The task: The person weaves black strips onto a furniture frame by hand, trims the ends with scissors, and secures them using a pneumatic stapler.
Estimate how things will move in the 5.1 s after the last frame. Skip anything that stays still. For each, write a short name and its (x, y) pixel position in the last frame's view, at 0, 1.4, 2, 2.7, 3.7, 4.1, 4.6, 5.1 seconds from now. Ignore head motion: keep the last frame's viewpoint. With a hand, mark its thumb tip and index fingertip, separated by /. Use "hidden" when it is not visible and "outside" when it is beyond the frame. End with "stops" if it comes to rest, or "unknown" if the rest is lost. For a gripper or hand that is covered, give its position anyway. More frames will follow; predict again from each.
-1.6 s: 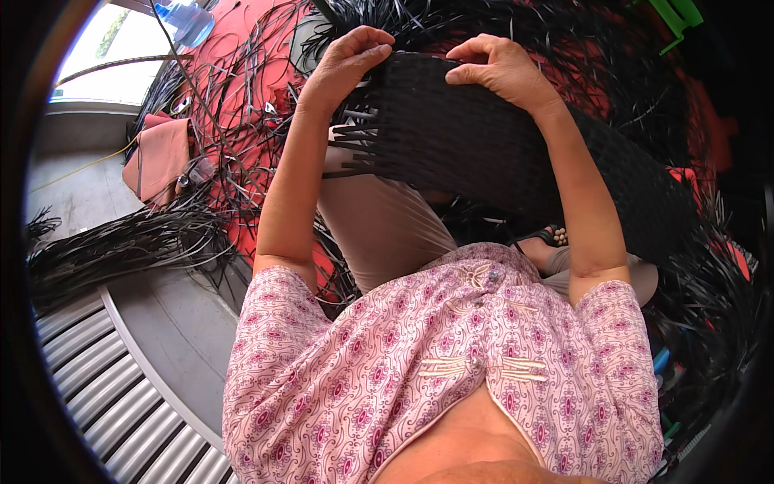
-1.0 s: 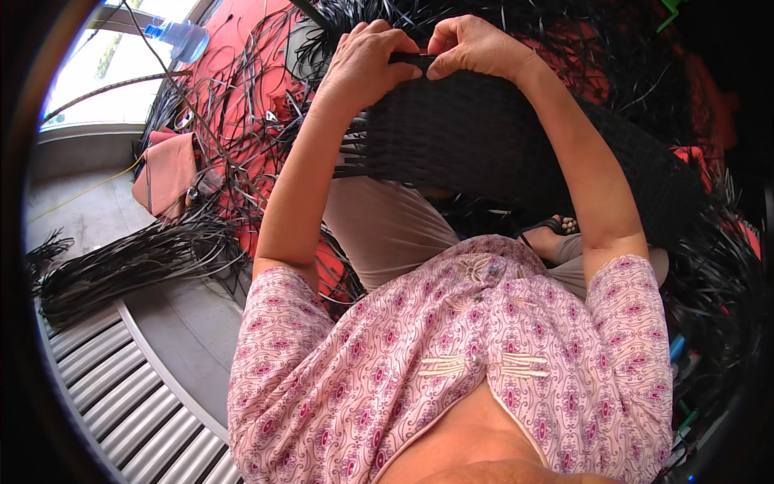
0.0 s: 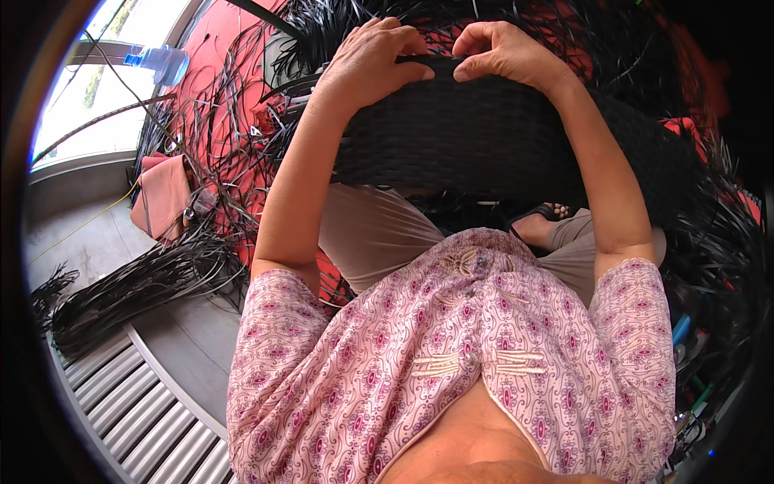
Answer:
black woven rattan furniture frame: (496, 139) (520, 143) (537, 144) (552, 155) (562, 141) (527, 143) (524, 146) (532, 150)
left hand: (425, 72)/(418, 48) (483, 82)/(483, 52) (513, 86)/(514, 57) (530, 94)/(533, 67) (564, 94)/(561, 58) (523, 105)/(518, 70) (547, 109)/(546, 80) (558, 116)/(560, 88)
right hand: (457, 79)/(457, 58) (508, 86)/(510, 65) (544, 98)/(542, 72) (559, 100)/(567, 81) (570, 79)/(571, 72) (555, 100)/(553, 85) (563, 118)/(566, 100) (580, 122)/(585, 97)

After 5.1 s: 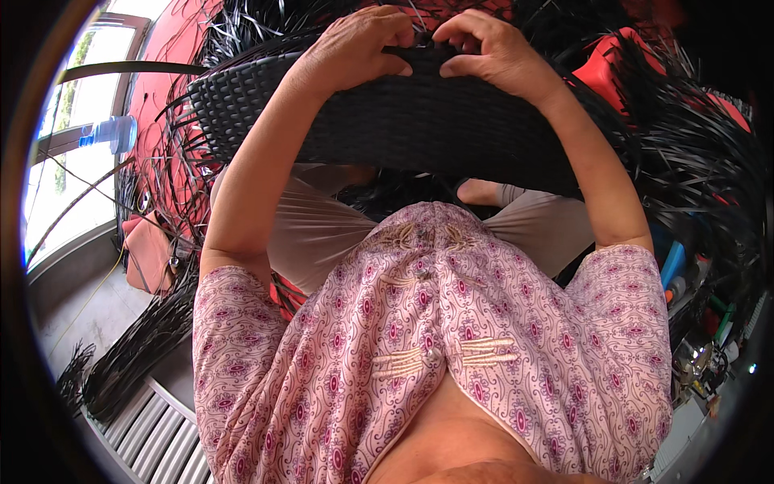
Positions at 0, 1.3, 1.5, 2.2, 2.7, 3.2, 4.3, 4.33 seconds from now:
black woven rattan furniture frame: (399, 115) (414, 117) (422, 116) (427, 121) (438, 120) (439, 123) (461, 122) (462, 123)
left hand: (414, 70)/(406, 40) (473, 78)/(467, 42) (488, 78)/(479, 46) (491, 83)/(491, 53) (533, 97)/(523, 64) (527, 100)/(524, 69) (549, 111)/(556, 85) (549, 112)/(557, 84)
right hand: (448, 65)/(446, 36) (503, 80)/(505, 57) (509, 84)/(511, 63) (519, 86)/(527, 66) (543, 84)/(546, 80) (573, 71)/(567, 73) (590, 94)/(583, 98) (596, 91)/(587, 96)

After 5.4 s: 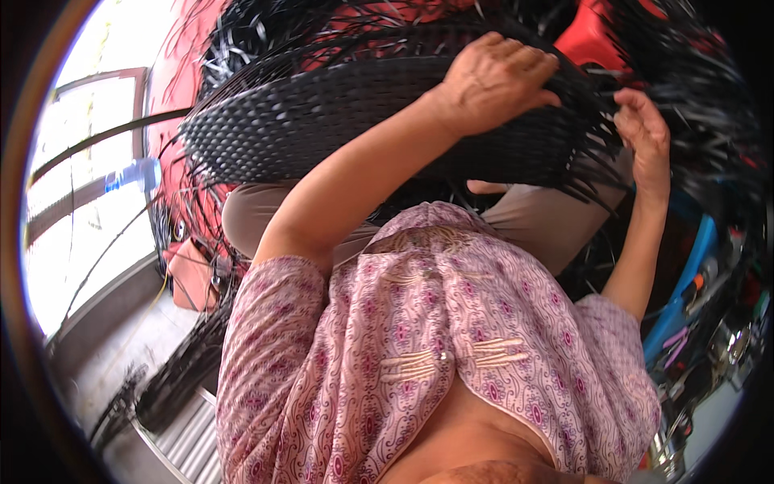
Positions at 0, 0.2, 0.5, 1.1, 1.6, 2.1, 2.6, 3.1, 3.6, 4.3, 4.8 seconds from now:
black woven rattan furniture frame: (393, 121) (373, 121) (366, 117) (350, 118) (343, 116) (339, 114) (321, 106) (314, 98) (315, 81) (319, 64) (358, 56)
left hand: (554, 104)/(554, 63) (543, 104)/(539, 60) (535, 105)/(521, 56) (406, 79)/(339, 37) (303, 70)/(282, 48) (347, 57)/(341, 39) (313, 17)/(270, 18) (202, 55)/(176, 73) (317, 66)/(270, 33) (222, 49)/(191, 47) (216, 52)/(188, 50)
right hand: (621, 115)/(614, 96) (609, 100)/(598, 80) (608, 93)/(606, 82) (491, 48)/(514, 49) (475, 51)/(483, 32) (379, 62)/(393, 35) (394, 50)/(403, 33) (381, 28)/(396, 15) (386, 17)/(403, 5) (362, 15)/outside (352, 16)/outside

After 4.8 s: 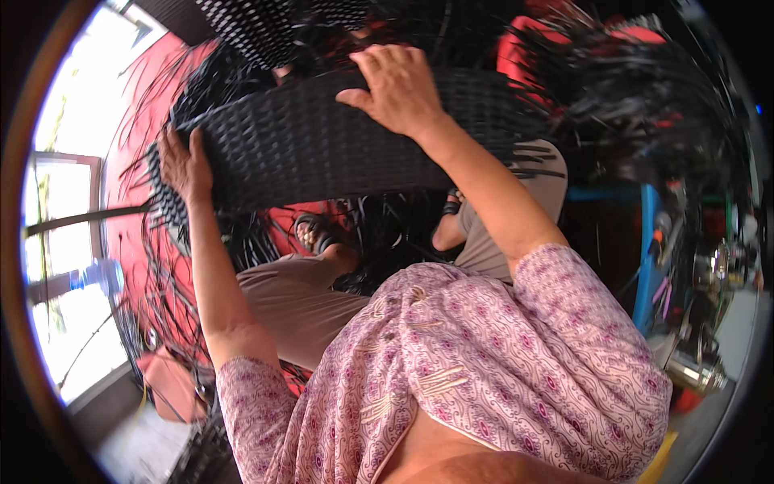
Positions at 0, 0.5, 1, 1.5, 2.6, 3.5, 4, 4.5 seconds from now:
black woven rattan furniture frame: (339, 136) (356, 140) (354, 153) hidden (307, 186) (295, 151) (324, 88) (298, 103)
right hand: (342, 96)/(363, 57) (499, 65)/(522, 52) (406, 94)/(424, 56) (547, 64)/(544, 56) (423, 118)/(399, 145) (477, 158)/(467, 139) outside outside

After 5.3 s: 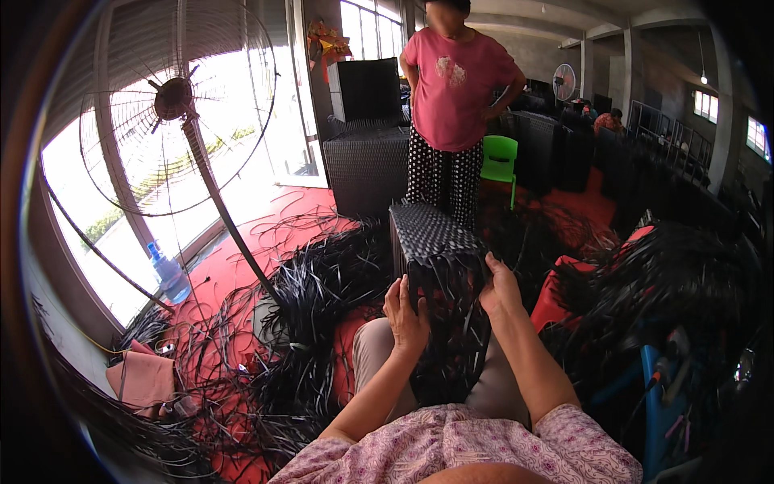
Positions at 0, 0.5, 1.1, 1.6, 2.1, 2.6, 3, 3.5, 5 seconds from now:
black woven rattan furniture frame: (433, 248) (434, 249) (437, 250) (439, 250) (438, 251) (433, 253) (429, 243) (431, 257) (407, 250)
left hand: (421, 301)/(403, 277) (426, 306)/(407, 283) (425, 307)/(405, 283) (420, 302)/(404, 276) (415, 274)/(397, 245) (417, 278)/(400, 249) (414, 276)/(397, 248) (426, 299)/(399, 270) (404, 278)/(411, 288)
right hand: (491, 253)/(486, 250) (498, 266)/(487, 266) (475, 321)/(466, 322) (450, 388)/(451, 379) (429, 350)/(451, 318) (453, 387)/(449, 377) (557, 436)/(556, 424) (561, 434)/(569, 398) (425, 270)/(429, 252)

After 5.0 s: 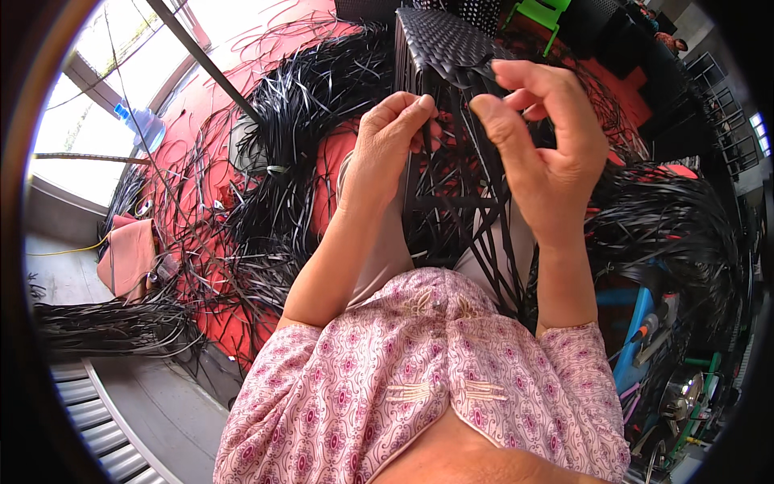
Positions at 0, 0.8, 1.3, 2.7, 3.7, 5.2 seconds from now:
black woven rattan furniture frame: (447, 54) (463, 58) (462, 58) (445, 76) (457, 94) (470, 92)
left hand: (428, 100)/(436, 117) (434, 96)/(412, 73) (435, 99)/(443, 78) (404, 107)/(410, 117) (423, 127)/(415, 131) (438, 124)/(432, 128)
right hand: (486, 99)/(502, 69) (463, 122)/(470, 105) (479, 110)/(481, 104) (424, 120)/(411, 142) (414, 141)/(397, 158) (657, 319)/(661, 321)

